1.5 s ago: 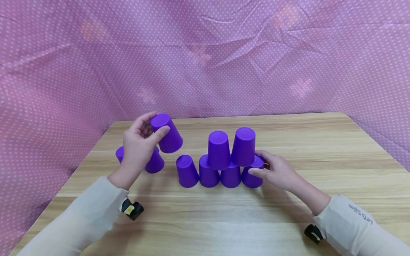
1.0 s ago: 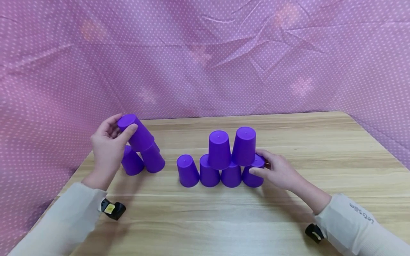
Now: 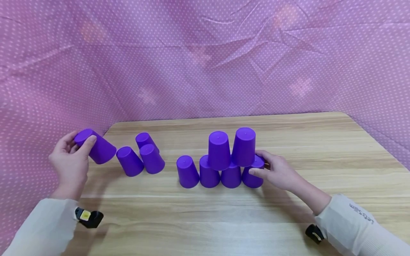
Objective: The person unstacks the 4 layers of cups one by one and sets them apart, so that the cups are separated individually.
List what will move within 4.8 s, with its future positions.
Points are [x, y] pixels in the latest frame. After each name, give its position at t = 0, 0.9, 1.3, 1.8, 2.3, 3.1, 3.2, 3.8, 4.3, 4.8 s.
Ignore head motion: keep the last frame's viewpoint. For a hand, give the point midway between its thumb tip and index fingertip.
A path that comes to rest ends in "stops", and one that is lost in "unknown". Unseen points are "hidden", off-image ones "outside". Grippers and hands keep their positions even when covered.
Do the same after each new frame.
purple plastic cup: [96, 146] [106, 158] [110, 163] [110, 164] [112, 163] [112, 163] stops
left hand: [85, 133] [95, 148] [99, 152] [99, 154] [101, 153] [100, 152] [99, 151] [102, 136] [122, 133] [154, 140]

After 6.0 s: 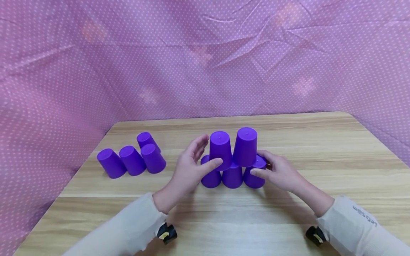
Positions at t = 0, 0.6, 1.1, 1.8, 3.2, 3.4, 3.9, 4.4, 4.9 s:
purple plastic cup: [220, 150] [220, 150] [221, 150] [220, 150] [203, 144] [199, 143] [181, 142] [159, 142] [142, 149]
left hand: [211, 146] [216, 146] [217, 146] [217, 145] [199, 139] [195, 139] [177, 138] [155, 140] [139, 146]

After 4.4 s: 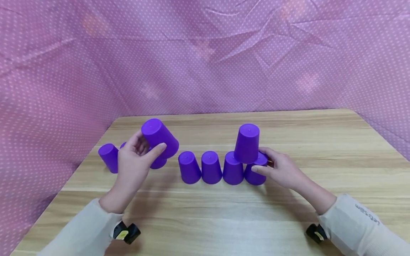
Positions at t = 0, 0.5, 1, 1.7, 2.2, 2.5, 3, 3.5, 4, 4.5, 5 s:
purple plastic cup: [160, 139] [143, 144] [124, 156] [115, 168] [113, 170] [115, 172] stops
left hand: [156, 136] [140, 143] [122, 154] [110, 164] [108, 167] [109, 169] [112, 170] [110, 171] [103, 160] [98, 150] [118, 139]

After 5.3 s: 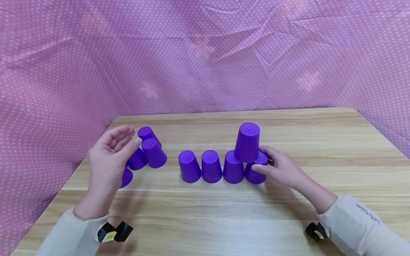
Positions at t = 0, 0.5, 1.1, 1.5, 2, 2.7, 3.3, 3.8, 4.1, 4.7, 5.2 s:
purple plastic cup: [247, 142] [247, 142] [247, 142] [247, 142] [248, 143] [248, 141] [246, 140] [234, 139] [216, 137] [176, 136] [150, 140]
left hand: [133, 134] [166, 128] [213, 130] [240, 133] [249, 132] [248, 130] [246, 129] [232, 128] [213, 126] [170, 125] [143, 129]

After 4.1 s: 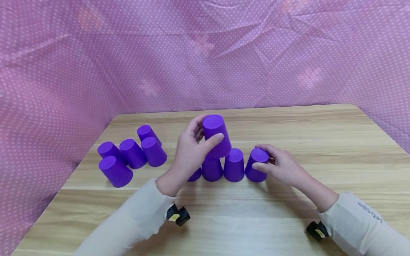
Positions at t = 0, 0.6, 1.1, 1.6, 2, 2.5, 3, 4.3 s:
purple plastic cup: [217, 136] [175, 134] [149, 140] [136, 150] [137, 157] [136, 161] [138, 165] [136, 166]
left hand: [213, 124] [169, 123] [142, 128] [130, 139] [130, 147] [130, 152] [132, 155] [130, 158]

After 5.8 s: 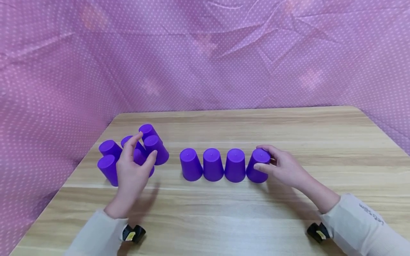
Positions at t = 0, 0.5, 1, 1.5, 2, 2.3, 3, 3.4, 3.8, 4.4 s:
purple plastic cup: [191, 164] [191, 164] [191, 164] [191, 164] [191, 164] [191, 164] [191, 164] [188, 160] [176, 159] [156, 168]
left hand: [145, 143] [174, 146] [191, 147] [194, 147] [191, 147] [191, 148] [190, 152] [187, 148] [175, 148] [156, 158]

